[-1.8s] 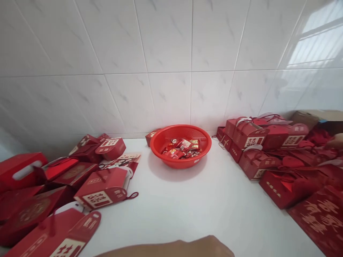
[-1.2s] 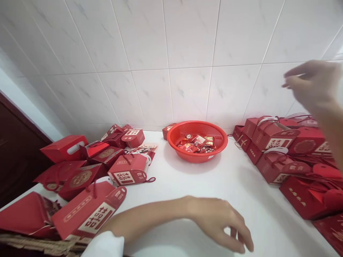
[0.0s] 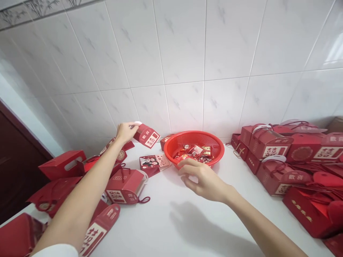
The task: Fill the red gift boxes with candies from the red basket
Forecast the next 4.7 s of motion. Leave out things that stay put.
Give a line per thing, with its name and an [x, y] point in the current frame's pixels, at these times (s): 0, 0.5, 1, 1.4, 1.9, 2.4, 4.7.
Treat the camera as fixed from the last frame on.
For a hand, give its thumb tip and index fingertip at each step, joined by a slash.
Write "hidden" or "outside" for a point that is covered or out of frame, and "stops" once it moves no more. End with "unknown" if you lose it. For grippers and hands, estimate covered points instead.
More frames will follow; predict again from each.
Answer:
small red gift box: hidden [185, 187] [194, 190] [196, 191] [194, 196] [193, 191] [193, 191]
right hand: [185, 179]/[180, 181] [193, 179]/[192, 185] [202, 192]/[205, 196] [211, 185]/[209, 173] [208, 183]/[214, 175] [198, 141]/[201, 143] [203, 140]/[203, 139]

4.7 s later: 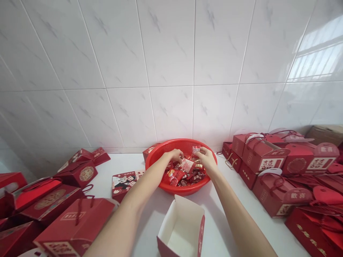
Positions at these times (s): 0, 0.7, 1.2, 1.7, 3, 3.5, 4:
left hand: [186, 152]/[185, 150] [181, 155]/[186, 154] [186, 163]/[183, 160] [191, 175]/[193, 173] [186, 187]/[186, 177] [182, 174]/[184, 167] [186, 153]/[186, 146]

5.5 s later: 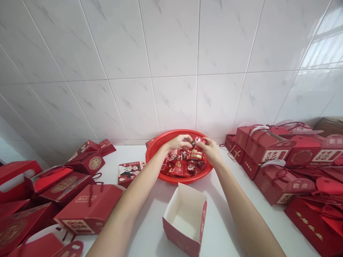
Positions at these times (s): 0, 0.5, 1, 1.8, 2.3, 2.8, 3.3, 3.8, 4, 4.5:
handful of red wrapped candies: [199, 141] [201, 141] [202, 141] [204, 141] [202, 142] [199, 144] [192, 148] stops
left hand: [194, 148]/[192, 145] [179, 172]/[184, 167] [178, 173]/[183, 167] [184, 160]/[186, 158] [171, 174]/[174, 168] [186, 148]/[181, 150] [186, 144]/[184, 146] [179, 151]/[181, 152] [180, 170]/[185, 167] [178, 170]/[180, 170]
right hand: [195, 140]/[197, 142] [197, 139]/[199, 140] [196, 140]/[198, 139] [197, 139]/[199, 140] [196, 139]/[198, 140] [192, 142]/[195, 143] [188, 149]/[190, 147] [190, 146]/[193, 147] stops

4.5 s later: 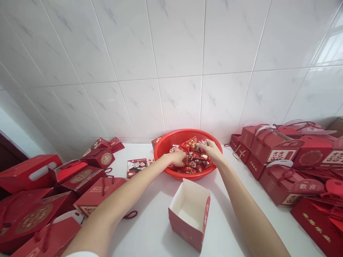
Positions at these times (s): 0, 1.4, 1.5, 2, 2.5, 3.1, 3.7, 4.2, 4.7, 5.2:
small red gift box: [190, 215] [190, 215] [190, 215] [190, 215] [190, 214] [194, 208] [193, 211] [193, 211] [191, 211] [195, 207]
handful of red wrapped candies: [198, 145] [198, 151] [198, 150] [199, 155] [196, 160] [194, 165] [189, 174] [184, 214] stops
left hand: [183, 167]/[185, 167] [184, 162]/[191, 169] [183, 161]/[189, 169] [184, 164]/[194, 166] [186, 185]/[191, 186] [179, 180]/[181, 182] [177, 181]/[173, 184] [180, 181]/[181, 185] [182, 188]/[185, 186] [183, 217]/[173, 204]
right hand: [195, 144]/[199, 145] [195, 150]/[201, 155] [196, 152]/[201, 157] [197, 157]/[198, 160] [195, 163]/[200, 166] [193, 167]/[202, 171] [188, 175]/[192, 182] [182, 174]/[185, 180] [197, 192]/[189, 186] [206, 196]/[200, 185]

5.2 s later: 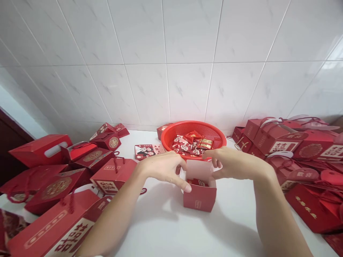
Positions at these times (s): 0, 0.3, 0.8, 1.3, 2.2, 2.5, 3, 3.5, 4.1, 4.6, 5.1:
small red gift box: [199, 188] [199, 188] [198, 191] [199, 192] [201, 191] [206, 192] [205, 191] [209, 192] [205, 192] [205, 192] [207, 185]
left hand: [192, 192]/[181, 183] [188, 182]/[184, 174] [192, 184]/[184, 180] [203, 183]/[202, 177] [207, 187]/[197, 180] [205, 187]/[198, 185] [198, 185]/[199, 180] [212, 204]/[196, 191] [194, 198]/[191, 182] [191, 187]/[196, 178] [197, 179]/[198, 168]
right hand: [212, 177]/[206, 168] [215, 177]/[214, 174] [207, 188]/[206, 182] [205, 187]/[204, 171] [205, 175]/[205, 171] [216, 172]/[210, 175] [209, 178]/[206, 181] [211, 182]/[207, 180] [205, 185]/[205, 182] [205, 185]/[203, 181] [209, 182]/[214, 174]

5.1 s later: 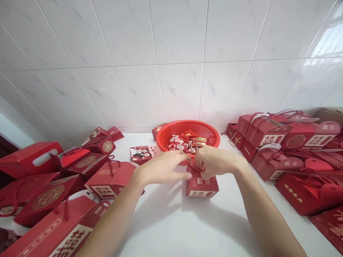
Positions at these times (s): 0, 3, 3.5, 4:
small red gift box: [202, 181] hidden hidden outside

